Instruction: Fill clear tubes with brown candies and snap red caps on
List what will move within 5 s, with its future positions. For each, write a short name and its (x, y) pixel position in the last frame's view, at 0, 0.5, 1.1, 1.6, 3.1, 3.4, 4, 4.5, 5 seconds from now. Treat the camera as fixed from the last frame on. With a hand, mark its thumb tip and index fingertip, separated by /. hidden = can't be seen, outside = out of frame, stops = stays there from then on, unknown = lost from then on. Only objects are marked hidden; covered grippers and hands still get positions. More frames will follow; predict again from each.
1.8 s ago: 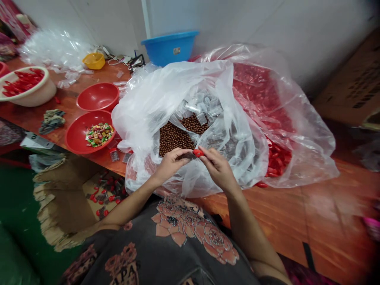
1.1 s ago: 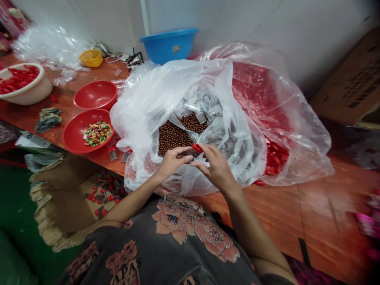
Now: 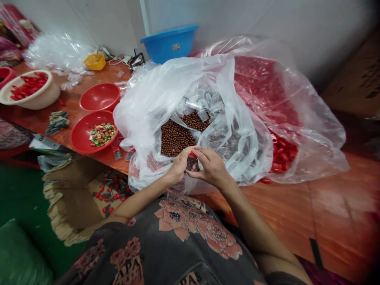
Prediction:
clear candy tube: (192, 164) (192, 162) (184, 166) (118, 160) hidden hidden hidden hidden hidden
red cap: (193, 155) (194, 154) (185, 158) (119, 155) hidden hidden hidden hidden hidden
clear candy tube: hidden hidden hidden hidden hidden (187, 115) (178, 141) (185, 140) (184, 146)
red cap: hidden hidden hidden hidden hidden hidden hidden (299, 144) (215, 144)
left hand: (191, 146)/(200, 148) (186, 142)/(200, 160) (184, 149)/(194, 151) (127, 153)/(121, 152) (192, 114)/(193, 111) (186, 120)/(189, 114) (181, 141)/(180, 140) (187, 143)/(186, 141) (184, 149)/(184, 144)
right hand: (187, 171)/(190, 150) (191, 166)/(194, 149) (183, 174)/(184, 152) (196, 168)/(195, 153) (263, 150)/(264, 144) (260, 152)/(259, 151) (289, 153)/(289, 156) (298, 161)/(303, 152) (219, 150)/(215, 140)

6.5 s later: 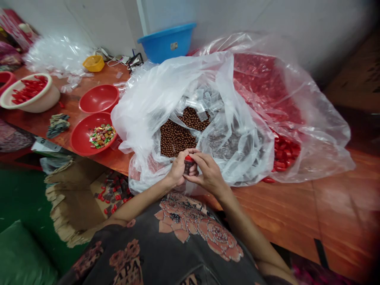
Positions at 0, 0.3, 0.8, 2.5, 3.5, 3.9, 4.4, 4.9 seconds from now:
clear candy tube: hidden hidden hidden hidden (176, 143) (183, 145) (188, 141) (182, 140)
red cap: hidden hidden hidden hidden hidden (320, 164) (267, 163) (227, 149)
left hand: (188, 150)/(199, 151) (190, 147)/(203, 157) (182, 142)/(204, 154) (117, 147)/(112, 145) (182, 142)/(181, 139) (188, 147)/(185, 145) (190, 144)/(186, 139) (185, 145)/(185, 137)
right hand: (186, 174)/(189, 155) (188, 176)/(191, 155) (193, 177)/(197, 152) (270, 158)/(271, 158) unknown

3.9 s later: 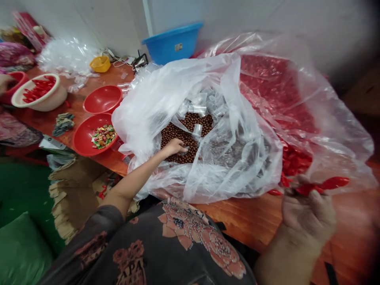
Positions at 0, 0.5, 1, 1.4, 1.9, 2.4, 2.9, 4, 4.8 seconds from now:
clear candy tube: (183, 149) (188, 145) (182, 145) (190, 155) (185, 154) (177, 154) (176, 154) (181, 159) (180, 169)
red cap: (334, 183) (272, 176) (229, 158) (204, 148) (190, 148) (182, 149) (191, 149) (183, 153) (182, 162)
left hand: (189, 151)/(186, 149) (190, 149)/(188, 143) (184, 152)/(185, 142) (191, 161)/(196, 152) (185, 160)/(188, 150) (179, 160)/(182, 150) (176, 160)/(178, 149) (183, 164)/(185, 153) (178, 154)/(190, 152)
right hand: (305, 190)/(315, 187) (262, 178)/(280, 170) (229, 163)/(234, 154) (209, 152)/(208, 143) (196, 151)/(194, 137) (188, 153)/(183, 141) (190, 153)/(187, 143) (183, 168)/(184, 151) (186, 174)/(191, 159)

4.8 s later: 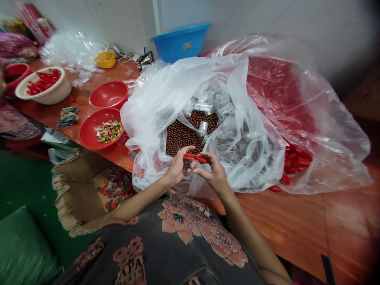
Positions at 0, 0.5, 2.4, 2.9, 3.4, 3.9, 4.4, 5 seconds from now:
clear candy tube: (204, 127) (204, 127) hidden (178, 150) (195, 142) (194, 141) (200, 148) (202, 154)
red cap: hidden hidden hidden hidden hidden (294, 179) (268, 148) (214, 149)
left hand: (187, 148)/(197, 147) (190, 143)/(200, 161) unknown
right hand: (193, 168)/(198, 153) (186, 174)/(194, 150) (283, 166)/(279, 164) (278, 173)/(279, 166) (280, 178)/(279, 171) (300, 175)/(304, 174) (261, 154)/(259, 146) (221, 151)/(214, 144)

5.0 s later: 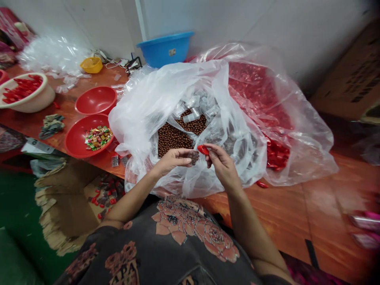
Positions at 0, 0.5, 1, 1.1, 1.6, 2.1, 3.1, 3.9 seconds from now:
clear candy tube: (192, 156) (193, 158) (189, 164) (189, 165) (187, 167) stops
red cap: (203, 150) (197, 153) (190, 156) (190, 156) (188, 158) stops
left hand: (193, 161)/(197, 151) (194, 162)/(197, 153) (183, 146)/(195, 152) (182, 146)/(194, 150) (183, 149)/(192, 147) (177, 147)/(192, 149) (183, 149)/(192, 147) (182, 146)/(195, 150)
right hand: (210, 151)/(203, 145) (191, 164)/(193, 148) (185, 169)/(188, 151) (184, 170)/(187, 153) (183, 171)/(187, 154) (182, 174)/(184, 156) (182, 174)/(192, 162) (195, 161)/(197, 149)

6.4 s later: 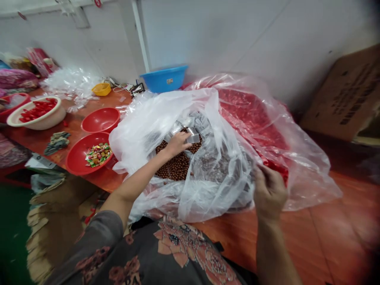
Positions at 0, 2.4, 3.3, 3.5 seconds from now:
clear candy tube: (193, 139) (172, 166) (188, 185) (183, 183)
red cap: hidden (308, 189) (202, 173) (206, 177)
left hand: (192, 146)/(193, 137) (172, 172)/(173, 164) (190, 191)/(192, 183) (186, 187)/(188, 179)
right hand: (254, 173)/(256, 164) (319, 190)/(301, 180) (208, 178)/(208, 167) (209, 180)/(207, 166)

